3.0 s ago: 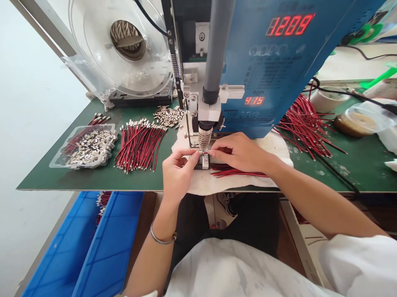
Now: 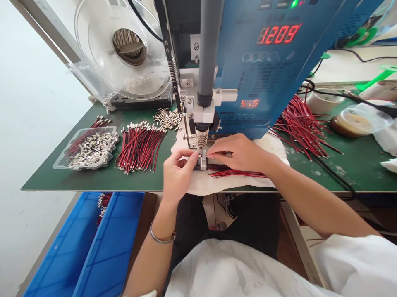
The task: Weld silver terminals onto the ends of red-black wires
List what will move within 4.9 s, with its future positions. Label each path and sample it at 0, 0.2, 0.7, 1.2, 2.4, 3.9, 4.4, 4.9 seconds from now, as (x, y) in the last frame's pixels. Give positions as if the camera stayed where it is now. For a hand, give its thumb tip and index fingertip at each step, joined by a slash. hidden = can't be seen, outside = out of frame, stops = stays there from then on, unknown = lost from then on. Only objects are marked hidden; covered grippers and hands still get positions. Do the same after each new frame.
red-black wire: (223, 153) (222, 153) (223, 154) (222, 154) (223, 154) (201, 187) (206, 189) (193, 202)
small silver terminal: (202, 154) (202, 155) (203, 155) (202, 155) (203, 155) (181, 174) (195, 168) (187, 165)
left hand: (199, 152)/(195, 158) (195, 150)/(192, 156) (180, 154)/(181, 164) (181, 154)/(182, 165) (182, 155)/(182, 166) (206, 200)/(211, 195) (214, 200)/(219, 208) (193, 196)/(195, 204)
right hand: (210, 155)/(208, 161) (210, 155)/(208, 160) (211, 155)/(209, 160) (211, 155)/(208, 160) (210, 155)/(208, 160) (195, 186)/(189, 195) (199, 189)/(198, 190) (221, 181)/(218, 180)

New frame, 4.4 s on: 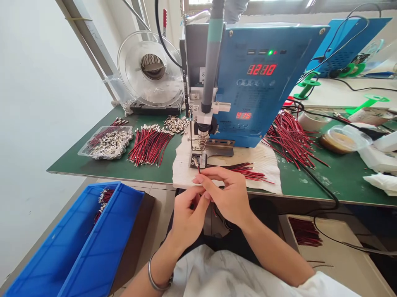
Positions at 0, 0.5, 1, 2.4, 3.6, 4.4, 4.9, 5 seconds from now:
red-black wire: (202, 180) (191, 193) hidden hidden hidden hidden hidden hidden
left hand: (209, 191)/(213, 200) (191, 187)/(192, 196) (165, 151)/(161, 158) (111, 143)/(106, 144) (187, 153)/(189, 153) stops
right hand: (197, 177)/(196, 178) (215, 174)/(213, 173) (231, 169)/(236, 164) (231, 169)/(233, 167) (233, 174)/(225, 171) (225, 165)/(223, 170) (230, 165)/(226, 172) (230, 165)/(225, 173)

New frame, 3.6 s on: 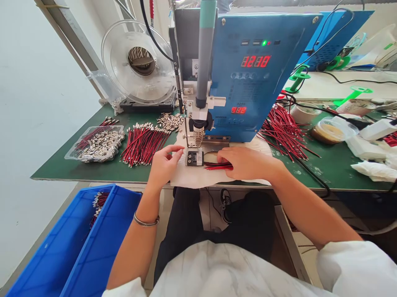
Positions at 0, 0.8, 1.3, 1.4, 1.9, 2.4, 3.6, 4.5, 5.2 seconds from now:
red-black wire: hidden hidden hidden hidden (228, 162) (229, 152) (219, 153) (223, 157) (220, 158)
small silver terminal: (185, 149) (185, 150) (186, 149) (186, 149) (185, 149) (184, 149) (193, 150) (184, 165) (193, 161)
left hand: (183, 152)/(184, 151) (184, 153)/(186, 151) (184, 153)/(186, 152) (183, 153)/(186, 152) (184, 152)/(186, 152) (182, 151)/(185, 151) (192, 149)/(191, 152) (180, 166)/(181, 169) (193, 164)/(188, 165)
right hand: (230, 169)/(222, 167) (222, 161)/(219, 167) (227, 161)/(223, 168) (227, 161)/(222, 169) (230, 160)/(228, 167) (228, 155)/(224, 157) (207, 155)/(213, 156) (208, 157)/(214, 163) (206, 160)/(211, 164)

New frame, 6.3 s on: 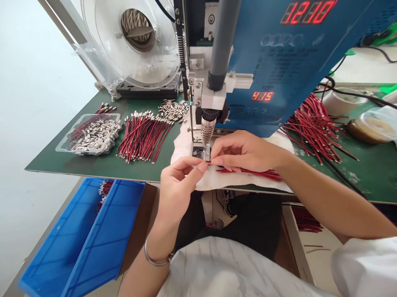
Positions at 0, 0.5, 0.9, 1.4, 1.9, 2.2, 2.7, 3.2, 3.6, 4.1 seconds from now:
red-black wire: (231, 165) (230, 164) (230, 162) (229, 163) (228, 165) (227, 165) (228, 165) (229, 160) (227, 162) (239, 150)
small silver terminal: (207, 163) (206, 161) (207, 160) (206, 160) (206, 162) (204, 162) (205, 165) (204, 168) (201, 171) (183, 181)
left hand: (208, 163)/(206, 168) (204, 164)/(205, 166) (199, 165)/(205, 164) (198, 166)/(206, 164) (202, 166)/(206, 168) (201, 162)/(206, 167) (201, 164)/(205, 168) (204, 171)/(207, 176) (198, 177)/(200, 182) (178, 177)/(185, 186)
right hand: (212, 165)/(217, 168) (210, 161)/(215, 168) (210, 160)/(215, 170) (210, 159)/(215, 170) (211, 162)/(214, 169) (209, 161)/(212, 167) (208, 165)/(210, 166) (210, 173)/(212, 171) (211, 166)/(212, 175) (217, 160)/(220, 168)

